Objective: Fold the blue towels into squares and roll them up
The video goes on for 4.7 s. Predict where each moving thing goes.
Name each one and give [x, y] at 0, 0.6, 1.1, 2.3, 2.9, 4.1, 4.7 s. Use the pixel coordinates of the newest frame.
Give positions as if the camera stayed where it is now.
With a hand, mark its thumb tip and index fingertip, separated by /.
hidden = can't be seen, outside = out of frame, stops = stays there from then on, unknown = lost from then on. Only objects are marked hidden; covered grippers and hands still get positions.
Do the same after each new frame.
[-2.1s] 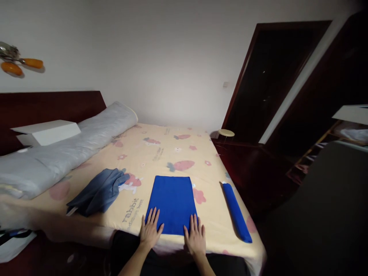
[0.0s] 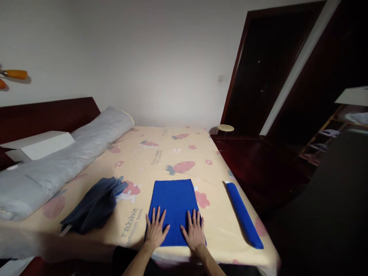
left hand: [167, 225]/[166, 210] [169, 225]/[171, 211] [163, 216]/[163, 204] [170, 215]/[176, 202] [161, 207]/[160, 197] [173, 197]/[176, 188] [161, 188]/[157, 181]
right hand: [181, 225]/[188, 212] [179, 223]/[177, 211] [184, 216]/[187, 206] [177, 216]/[173, 206] [184, 206]/[189, 198] [171, 201]/[168, 192] [185, 187]/[190, 181]

